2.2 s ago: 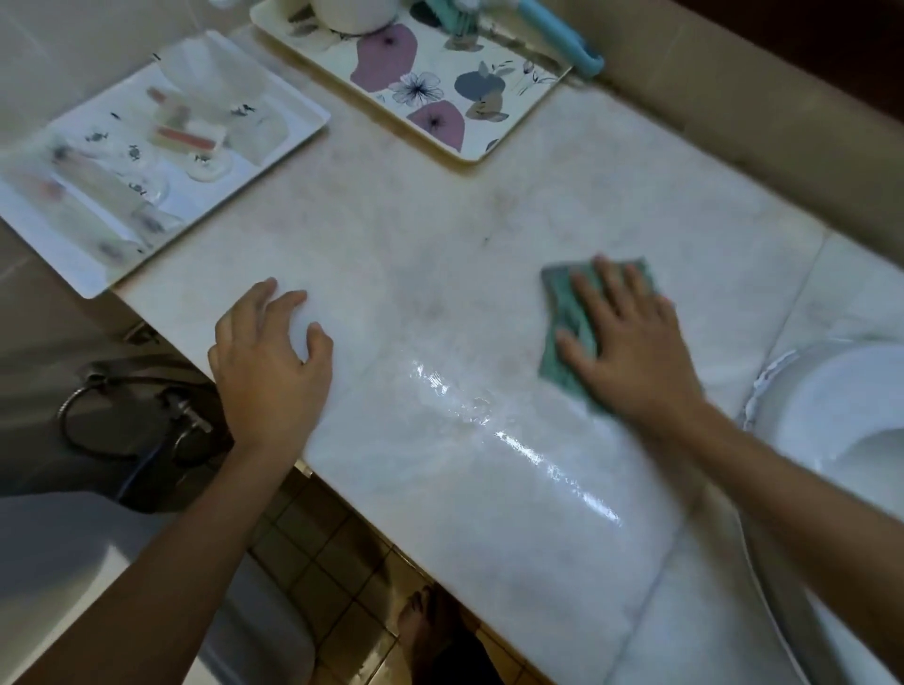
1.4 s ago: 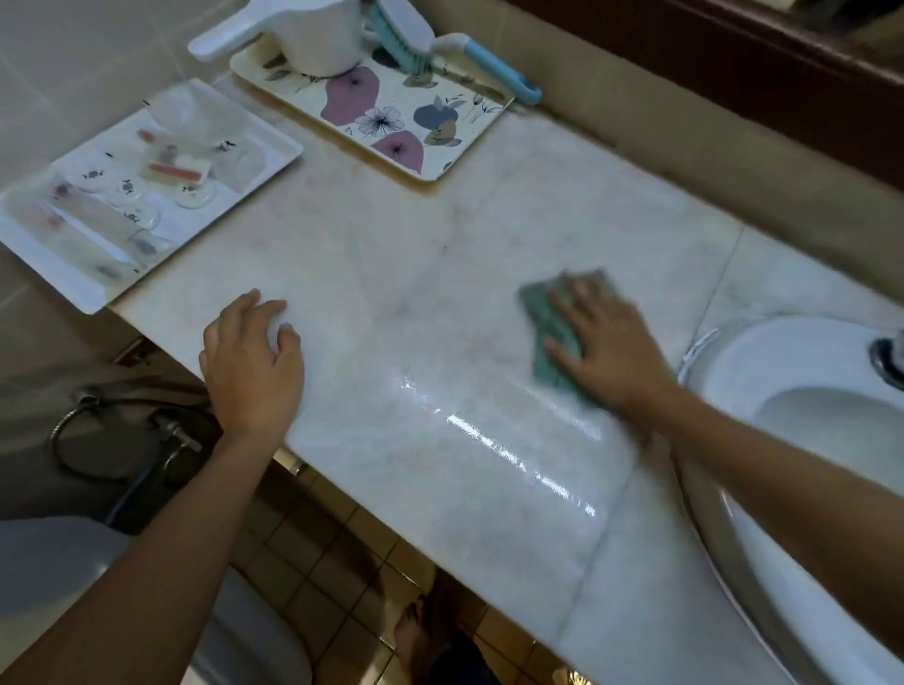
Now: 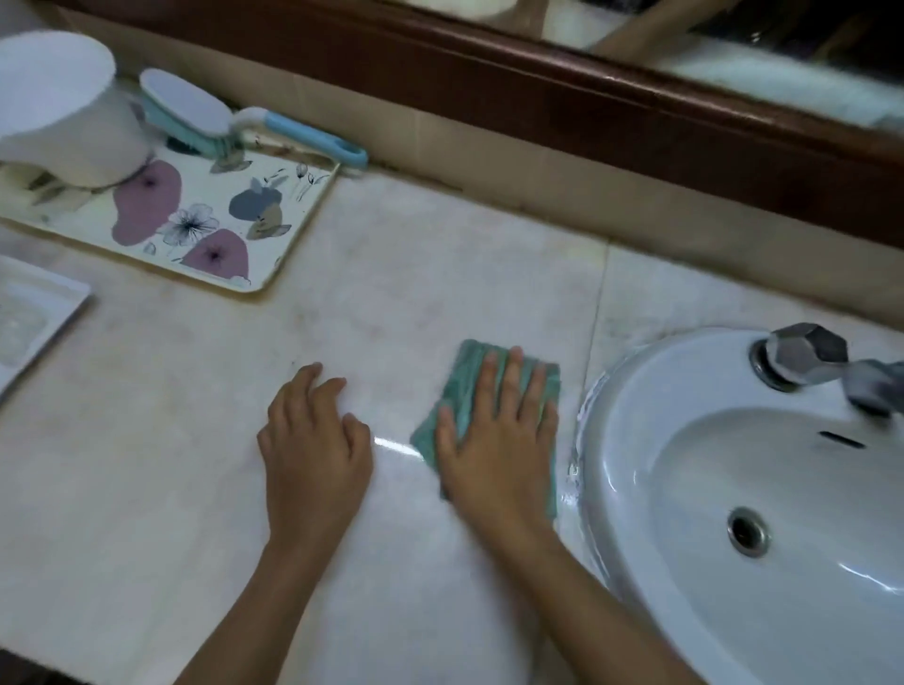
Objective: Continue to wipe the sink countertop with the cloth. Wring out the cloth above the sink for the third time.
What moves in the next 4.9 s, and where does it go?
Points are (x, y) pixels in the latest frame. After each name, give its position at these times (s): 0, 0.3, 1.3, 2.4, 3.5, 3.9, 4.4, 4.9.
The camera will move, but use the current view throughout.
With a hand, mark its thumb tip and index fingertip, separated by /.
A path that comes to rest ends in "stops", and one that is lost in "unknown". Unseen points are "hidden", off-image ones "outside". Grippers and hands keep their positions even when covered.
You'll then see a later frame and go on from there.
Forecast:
green cloth: (484, 417) (528, 314) (559, 682) outside outside outside outside outside
left hand: (344, 423)/(337, 388) (342, 422)/(336, 391) (359, 429)/(351, 395) outside outside outside outside outside
right hand: (456, 406)/(502, 357) (496, 307)/(534, 270) (524, 673)/(542, 584) outside outside outside outside outside

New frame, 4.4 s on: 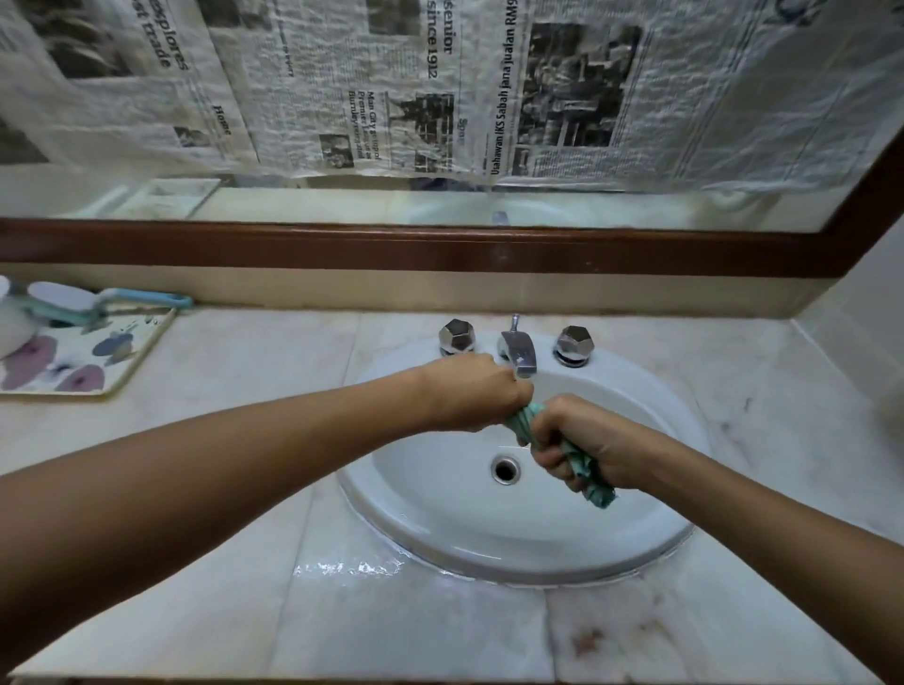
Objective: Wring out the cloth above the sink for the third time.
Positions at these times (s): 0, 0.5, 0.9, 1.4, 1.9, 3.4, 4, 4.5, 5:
green cloth: (544, 431) (515, 396) (521, 398) (563, 411) (535, 356) (521, 397) (521, 481) (501, 525) (609, 598)
left hand: (498, 396)/(505, 386) (493, 412)/(490, 411) (518, 437)/(510, 421) (496, 362)/(522, 350) (519, 340)/(497, 331) (503, 400)/(504, 390) (524, 469)/(522, 487) (470, 464)/(522, 486) (588, 530)/(602, 543)
right hand: (539, 444)/(528, 440) (531, 404)/(524, 398) (526, 407)/(527, 392) (515, 410)/(517, 407) (510, 395)/(549, 370) (540, 408)/(527, 390) (513, 510)/(535, 490) (511, 541)/(505, 527) (649, 606)/(636, 589)

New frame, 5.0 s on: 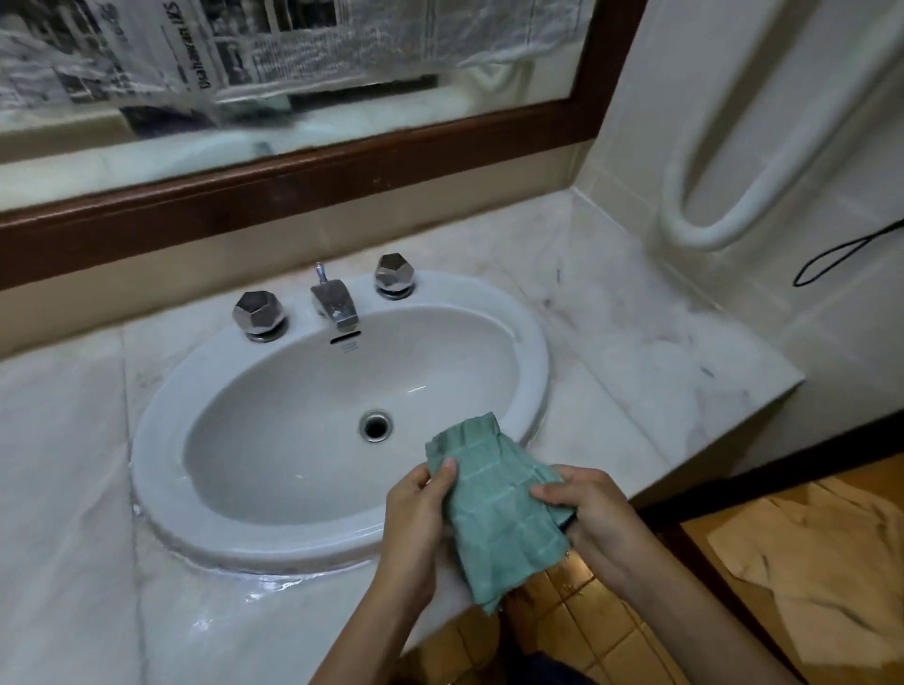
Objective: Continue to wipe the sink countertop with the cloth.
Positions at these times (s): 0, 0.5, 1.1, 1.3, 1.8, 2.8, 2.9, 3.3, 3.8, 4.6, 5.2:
green cloth: (496, 508) (628, 384) (618, 282) (564, 270) (648, 340) (639, 449) (672, 428) (603, 459) (499, 569) (274, 660) (76, 406)
left hand: (458, 459)/(476, 462) (582, 360)/(563, 330) (554, 356)/(531, 335) (555, 356)/(531, 333) (554, 356)/(530, 332) (532, 364)/(520, 348) (530, 376)/(518, 360) (523, 418)/(526, 413) outside outside outside
right hand: (530, 495)/(516, 486) (639, 366)/(633, 341) (593, 276)/(593, 257) (539, 266)/(538, 247) (621, 340)/(609, 314) (614, 470)/(588, 427) (648, 447)/(624, 408) (559, 466)/(551, 419) (464, 558)/(485, 501) outside/(214, 644) (2, 440)/(24, 392)

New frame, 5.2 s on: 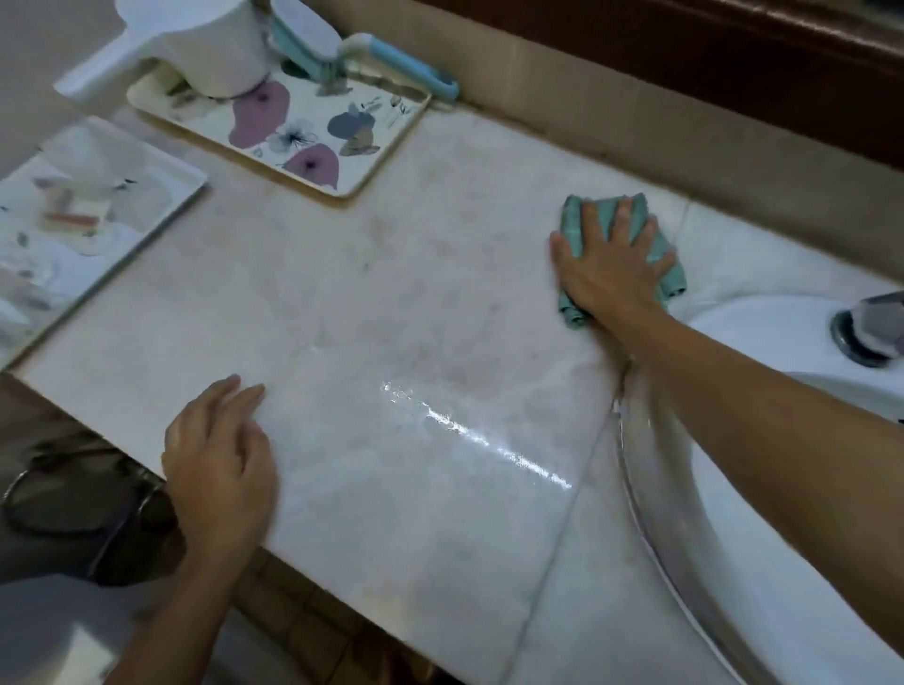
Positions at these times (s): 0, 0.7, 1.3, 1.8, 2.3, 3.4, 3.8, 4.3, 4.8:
green cloth: (614, 254) (557, 296) (454, 461) (296, 463) (537, 318) (607, 628) (482, 401) (281, 344) (447, 506)
left hand: (248, 427)/(256, 391) (241, 428)/(255, 389) (137, 419)/(86, 412) (146, 404)/(89, 391) (328, 395)/(320, 341) (357, 401)/(352, 362) (354, 402)/(359, 367) (152, 370)/(183, 346) (261, 386)/(289, 373)
right hand: (557, 238)/(588, 205) (507, 293)/(511, 252) (411, 499)/(376, 447) (223, 495)/(224, 426) (483, 315)/(494, 267) (548, 619)/(579, 543) (429, 394)/(437, 340) (219, 334)/(246, 277) (385, 486)/(412, 422)

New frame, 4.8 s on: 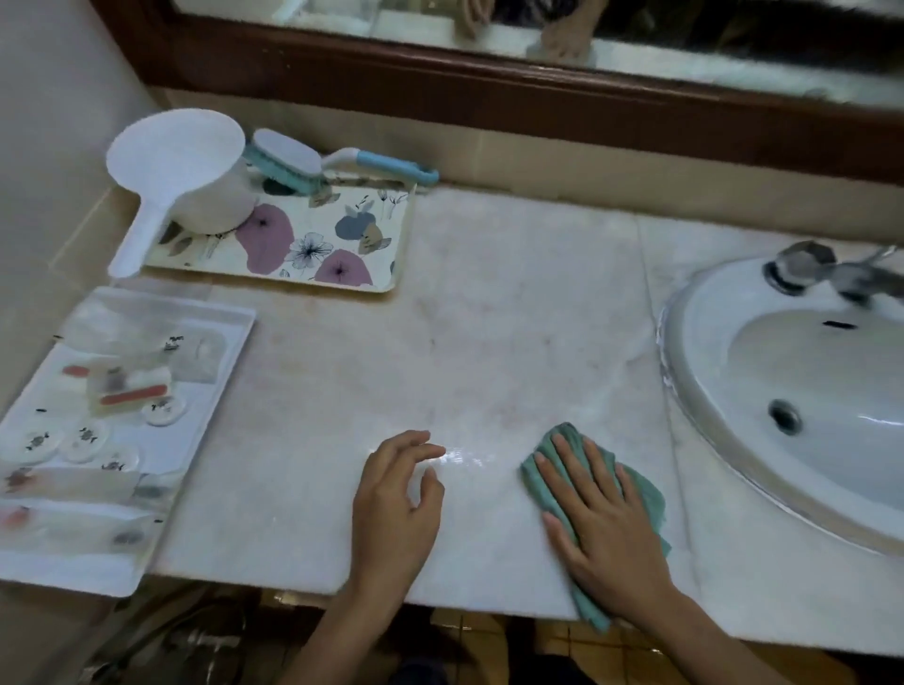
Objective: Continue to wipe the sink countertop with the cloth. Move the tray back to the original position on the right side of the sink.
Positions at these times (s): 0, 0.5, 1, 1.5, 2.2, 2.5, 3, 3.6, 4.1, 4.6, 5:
green cloth: (593, 508) (652, 431) (492, 431) (404, 424) (404, 437) stops
white tray of toiletries: (106, 431) (106, 431) (106, 431) (106, 431) (103, 437) (141, 458) (302, 477) outside outside outside outside
left hand: (429, 473)/(447, 453) (466, 468)/(459, 432) (381, 506)/(378, 470) (249, 559)/(254, 521) (21, 575)/outside (39, 587)/(12, 552) (134, 547)/(117, 502) (884, 623)/(848, 539) outside outside outside
right hand: (548, 513)/(543, 453) (637, 416)/(635, 373) (467, 411)/(451, 366) (323, 427)/(335, 416) (239, 331)/(232, 310) (289, 344)/(278, 330) (495, 406)/(496, 399) outside outside outside outside

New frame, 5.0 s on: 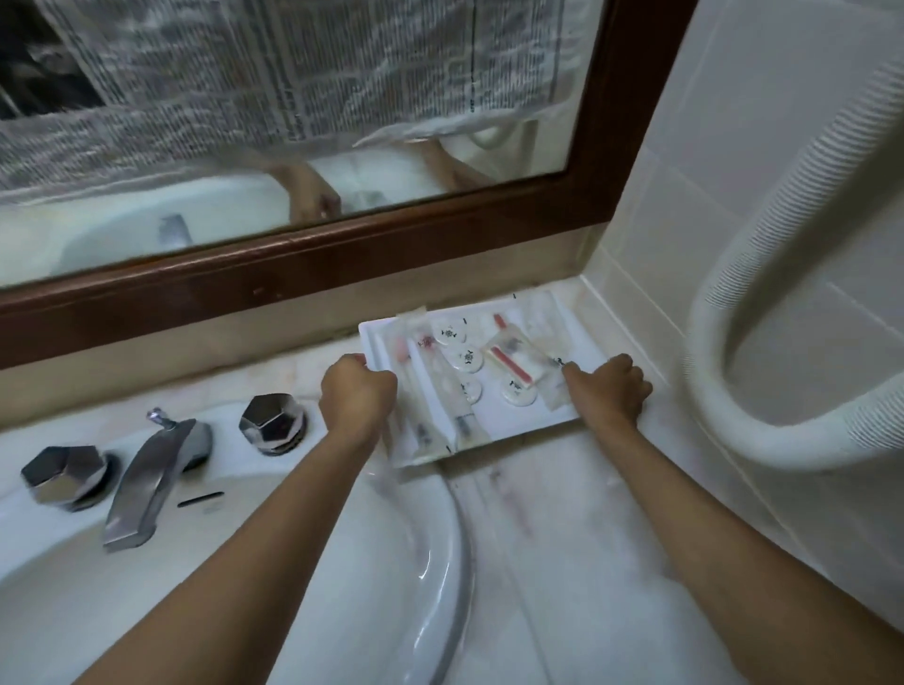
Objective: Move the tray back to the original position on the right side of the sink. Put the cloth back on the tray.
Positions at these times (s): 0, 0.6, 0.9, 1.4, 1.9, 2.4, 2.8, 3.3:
white tray of toiletries: (480, 374) (491, 348) (493, 346) (422, 438) hidden hidden hidden hidden
left hand: (373, 384)/(385, 378) (394, 374)/(393, 358) (418, 393)/(393, 358) outside unknown
right hand: (569, 363)/(613, 367) (566, 343)/(595, 346) (546, 380)/(575, 349) outside outside outside outside outside

